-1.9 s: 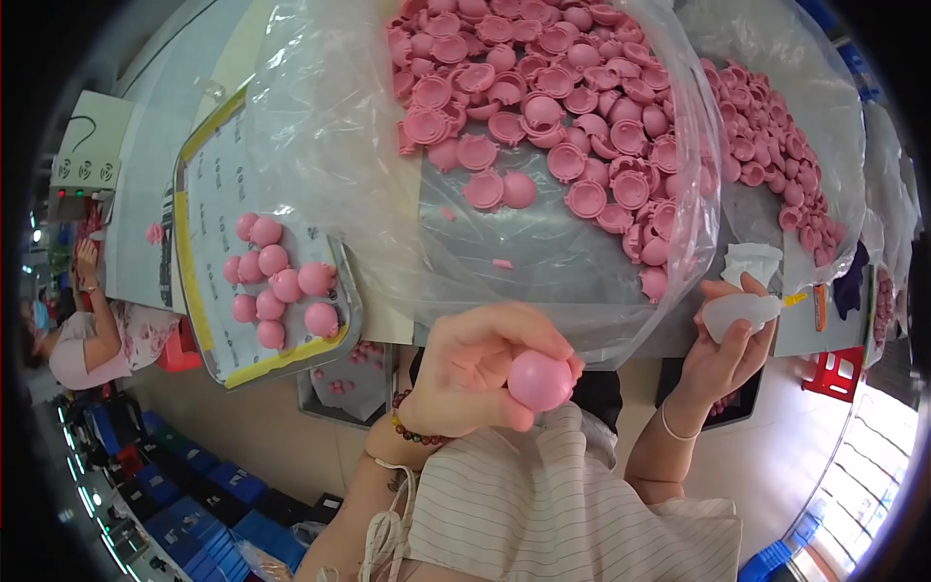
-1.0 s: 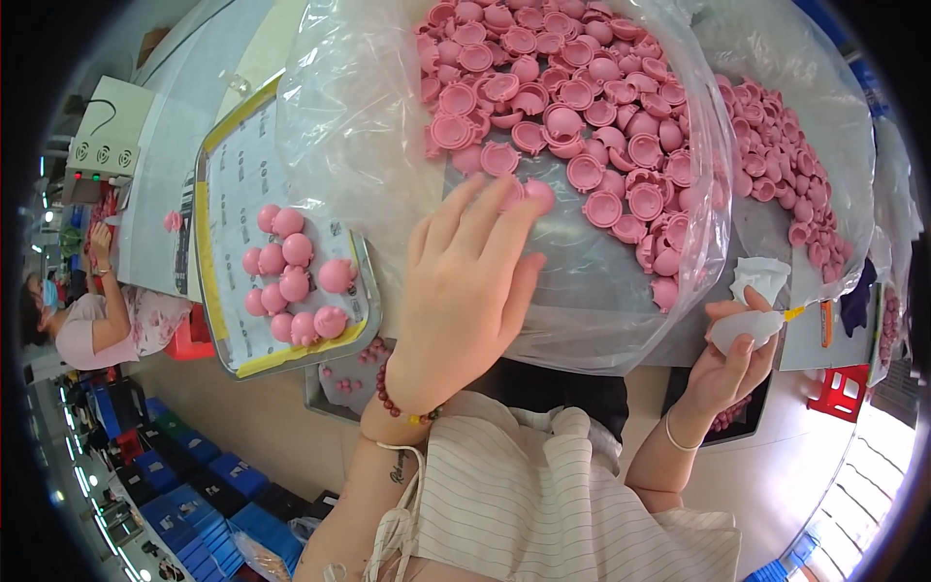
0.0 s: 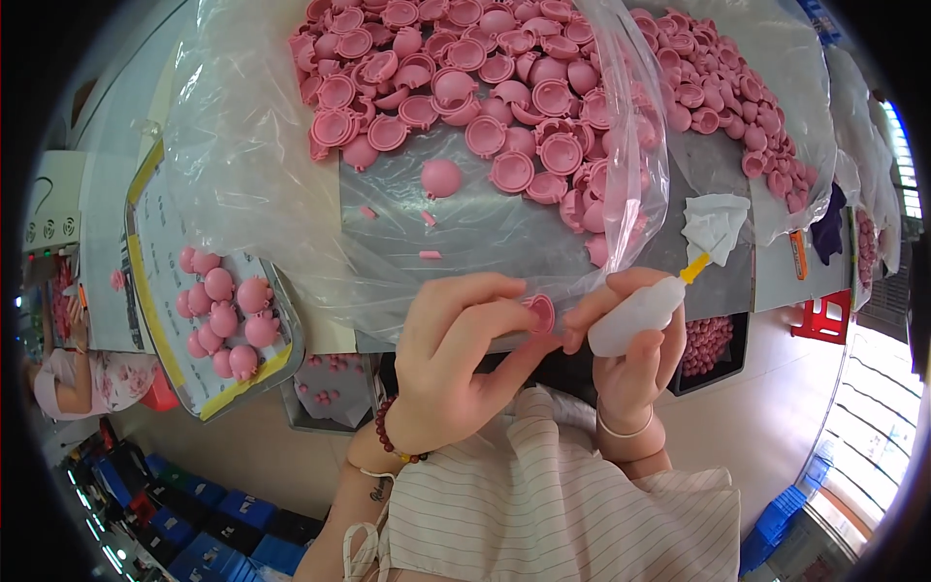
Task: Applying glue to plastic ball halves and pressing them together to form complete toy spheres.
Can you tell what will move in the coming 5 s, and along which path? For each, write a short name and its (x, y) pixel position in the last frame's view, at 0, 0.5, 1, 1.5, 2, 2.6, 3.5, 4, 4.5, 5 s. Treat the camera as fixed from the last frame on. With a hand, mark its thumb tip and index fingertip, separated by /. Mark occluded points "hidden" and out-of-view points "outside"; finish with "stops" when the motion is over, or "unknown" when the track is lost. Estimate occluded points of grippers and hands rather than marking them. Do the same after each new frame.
glue bottle with yellow nozzle: (637, 316) (642, 364) (657, 344) (683, 325) (709, 356) (657, 388) (669, 373) (725, 369) (798, 251) (796, 248)
pink ball half: (538, 314) (543, 330) (556, 346) (544, 333) (543, 327) (545, 328) (548, 333) (551, 330) (515, 341) (527, 331)
left hand: (542, 341)/(526, 319) (508, 326)/(526, 302) (550, 391)/(549, 312) (528, 369)/(527, 293) (531, 372)/(514, 287) (527, 366)/(525, 294) (538, 378)/(530, 304) (537, 363)/(544, 303) (473, 360)/(514, 276) (504, 364)/(496, 273)
right hand: (670, 338)/(619, 272) (649, 391)/(618, 315) (680, 374)/(632, 294) (692, 369)/(687, 285) (719, 407)/(712, 307) (684, 447)/(637, 344) (699, 426)/(652, 327) (748, 427)/(752, 333) (799, 250)/(825, 253) (755, 184)/(756, 164)

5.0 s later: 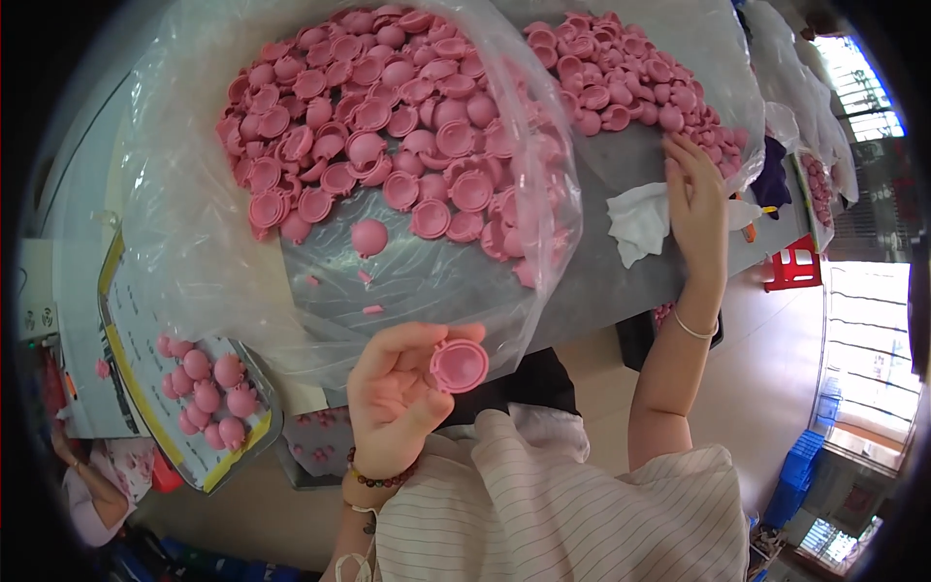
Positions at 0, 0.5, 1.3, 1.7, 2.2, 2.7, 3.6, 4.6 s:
glue bottle with yellow nozzle: (740, 215) (740, 215) (740, 215) (740, 215) (740, 215) (740, 215) (753, 246) (627, 267)
pink ball half: (458, 365) (429, 363) (463, 380) (500, 386) (501, 374) (481, 375) (393, 373) (224, 407)
pink ball half: hidden hidden (611, 290) (511, 382) (508, 370) (485, 374) (396, 374) (224, 407)
left hand: (446, 398)/(426, 318) (383, 390)/(418, 308) (458, 428)/(438, 341) (488, 408)/(476, 354) (488, 410)/(474, 353) (493, 406)/(467, 344) (368, 450)/(397, 334) (371, 279)/(380, 236)
right hand: (676, 164)/(674, 144) (684, 173)/(688, 156) (603, 298)/(615, 262) (511, 394)/(521, 371) (506, 377)/(513, 365) (520, 387)/(524, 390) (753, 238)/(748, 220) (638, 281)/(622, 229)

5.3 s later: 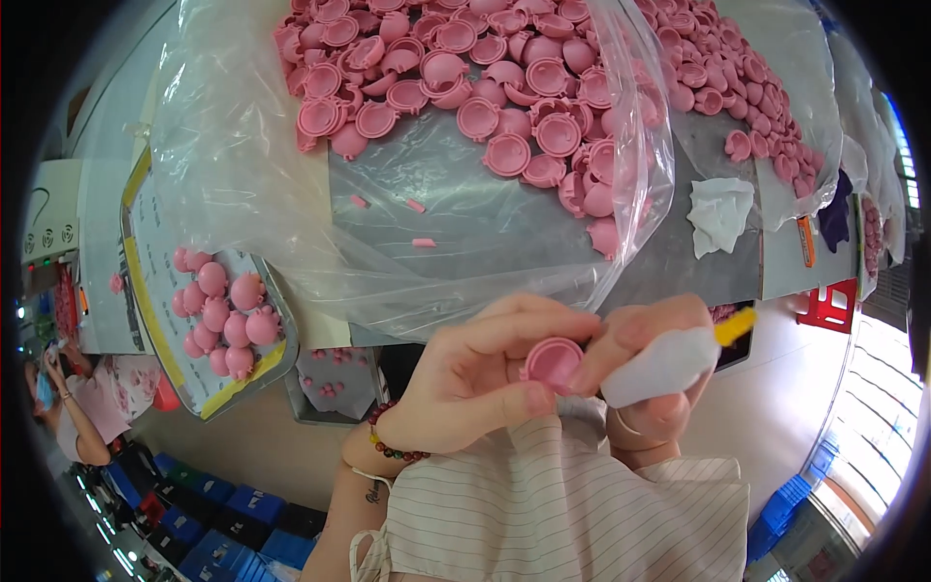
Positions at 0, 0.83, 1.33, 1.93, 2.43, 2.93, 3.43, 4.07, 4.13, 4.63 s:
glue bottle with yellow nozzle: (662, 367) (704, 370) (653, 416) (656, 400) (670, 408) (790, 289) (802, 238) stops
pink ball half: (554, 365) (546, 349) (549, 344) (549, 343) (552, 344) (511, 354) (519, 351) (526, 350) (526, 353) (531, 341)
pink ball half: hidden hidden hidden hidden hidden hidden hidden (699, 254) (670, 266) (674, 267)
left hand: (555, 398)/(586, 326) (525, 398)/(537, 303) (529, 384)/(536, 302) (541, 395)/(532, 308) (537, 385)/(536, 319) (494, 389)/(510, 291) (512, 404)/(491, 320) (522, 394)/(509, 315) (523, 396)/(509, 318) (530, 384)/(512, 300)
right hand: (661, 414)/(620, 337) (720, 426)/(718, 324) (660, 492)/(645, 385) (669, 482)/(652, 365) (676, 477)/(663, 367) (809, 308)/(827, 276) (819, 243)/(852, 260) (715, 256)/(706, 237) (691, 264)/(680, 248) (664, 297)/(682, 250)

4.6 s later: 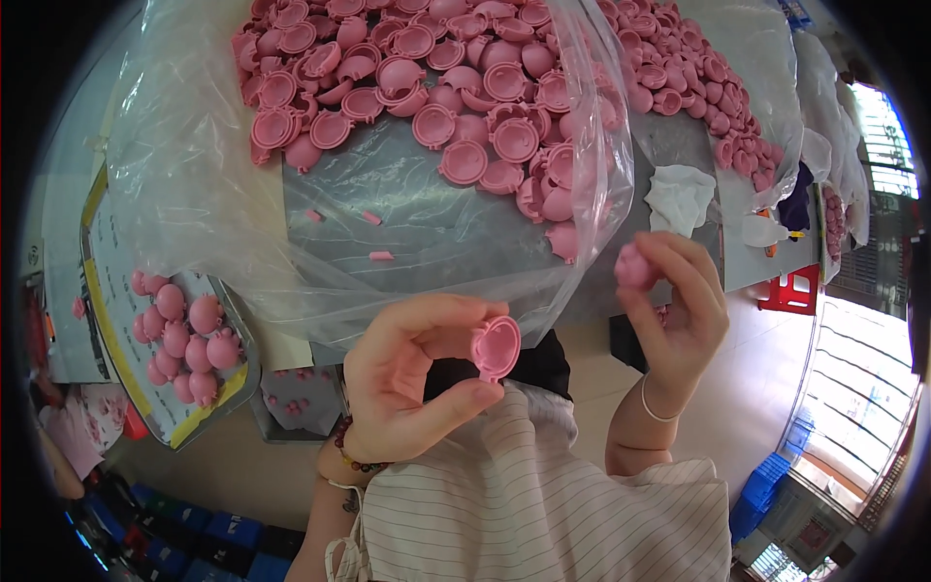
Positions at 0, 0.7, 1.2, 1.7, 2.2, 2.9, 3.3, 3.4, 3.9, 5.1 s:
glue bottle with yellow nozzle: (762, 231) (762, 231) (762, 231) (772, 236) (684, 257) (688, 268) (684, 277) (694, 283) (609, 361) (616, 407)
pink ball half: (496, 348) (518, 344) (496, 356) (461, 391) (434, 393) (239, 338) (185, 316) stops
pink ball half: (634, 266) (528, 338) (500, 356) (465, 392) (436, 395) (239, 339) (185, 316) stops
pink ball half: (463, 162) (463, 162) (463, 162) (463, 162) (463, 162) (463, 162) (467, 200) (469, 210) (512, 360) (498, 339)
left hand: (498, 390)/(474, 308) (512, 387)/(503, 324) (507, 395)/(485, 325) (474, 440)/(469, 331) (399, 444)/(440, 332) (228, 308)/(209, 279) (449, 221)/(473, 183) (462, 237)/(477, 205) (518, 397)/(515, 353) (479, 378)/(481, 298)
right hand: (626, 296)/(643, 249) (528, 357)/(533, 343) (754, 279)/(777, 274) (770, 233)/(773, 230) (707, 261)/(692, 222) (713, 271)/(688, 225) (704, 286)/(682, 232) (718, 301)/(695, 238) (647, 390)/(588, 313) (610, 488)/(605, 372)

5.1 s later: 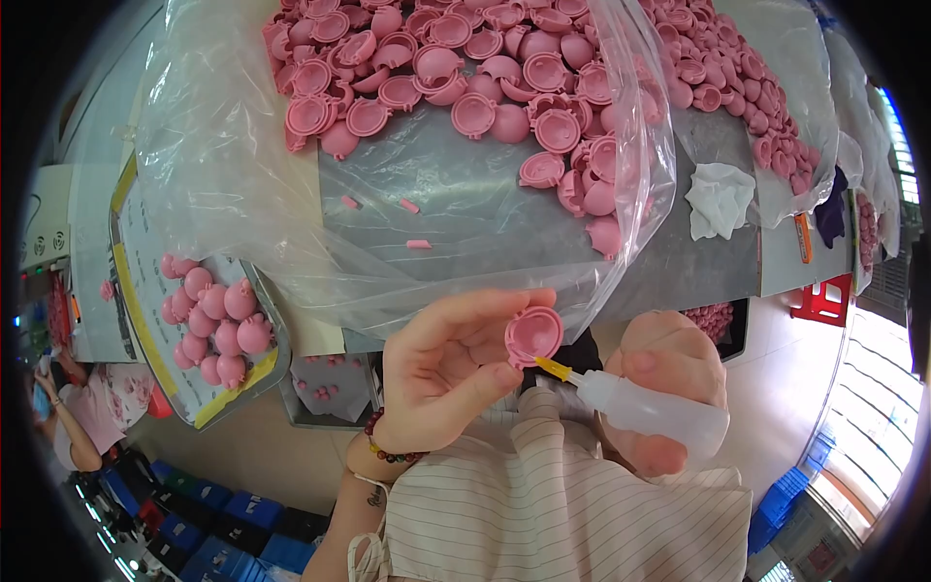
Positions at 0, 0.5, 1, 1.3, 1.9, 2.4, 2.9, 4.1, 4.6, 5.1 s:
glue bottle with yellow nozzle: (650, 412) (654, 401) (667, 395) (690, 401) (803, 236) stops
pink ball half: (534, 336) (537, 337) (532, 341) (526, 336) (505, 361) (510, 354) (514, 357) (563, 358) (530, 339) (504, 366)
pink ball half: hidden hidden hidden hidden hidden (763, 152) (669, 262) (573, 354) (535, 339) (509, 366)
left hand: (512, 375)/(518, 294) (518, 379)/(524, 296) (520, 376)/(522, 310) (513, 365)/(515, 312) (455, 401)/(494, 304) (506, 400)/(488, 320) (504, 403)/(489, 320) (549, 386)/(553, 328) (542, 375)/(524, 301) (514, 421)/(506, 326)
right hand: (638, 495)/(642, 376) (640, 486)/(645, 352) (682, 480)/(660, 346) (713, 478)/(711, 362) (799, 234)/(827, 241) (764, 168)/(770, 152) (669, 279)/(688, 241) (568, 352)/(580, 314) (754, 290)/(776, 274) (792, 220)/(809, 216)

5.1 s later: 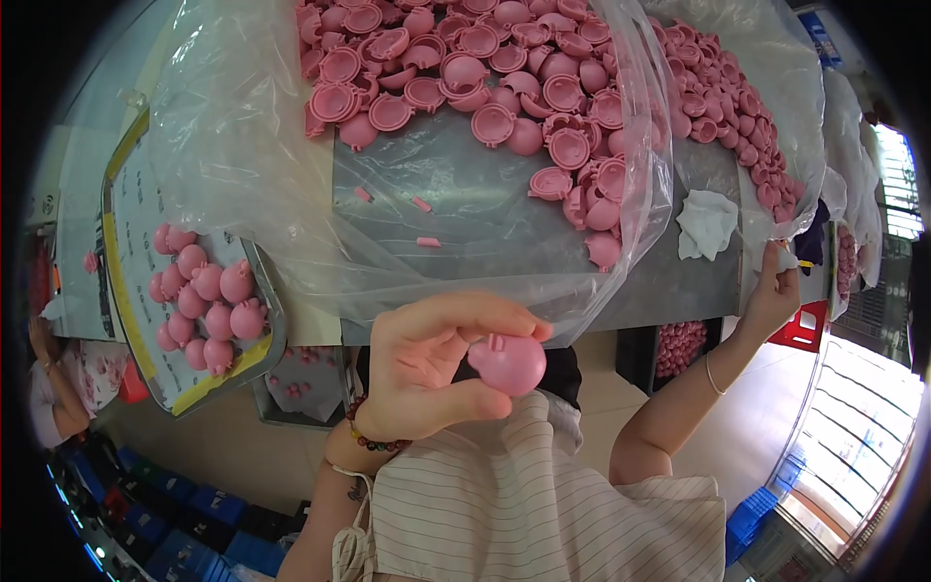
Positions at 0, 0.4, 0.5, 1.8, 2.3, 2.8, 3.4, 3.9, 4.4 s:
glue bottle with yellow nozzle: (781, 259) (723, 281) (703, 268) (704, 280) (708, 282) (635, 332) (653, 304) (594, 327) (669, 317)
pink ball half: (509, 362) (489, 353) (495, 370) (205, 325) stops
pink ball half: (512, 364) (491, 355) (496, 371) (205, 325) stops
pink ball half: (390, 112) (390, 112) (390, 112) (407, 134) (479, 214) (572, 332) (551, 312) (533, 295) (519, 295)
left hand: (522, 412)/(517, 323) (453, 418)/(505, 295) (482, 421)/(505, 291) (403, 174)/(407, 132) (455, 186)/(452, 168) (561, 337)/(585, 310) (561, 107)/outside (539, 332)/(540, 249) (505, 324)/(509, 248)
right hand: (774, 247)/(790, 244) (726, 284)/(725, 246) (702, 277)/(702, 237) (708, 288)/(701, 246) (714, 288)/(707, 247) (675, 369)/(621, 299) (676, 336)/(635, 270) (596, 364)/(572, 292) (699, 349)/(663, 256)

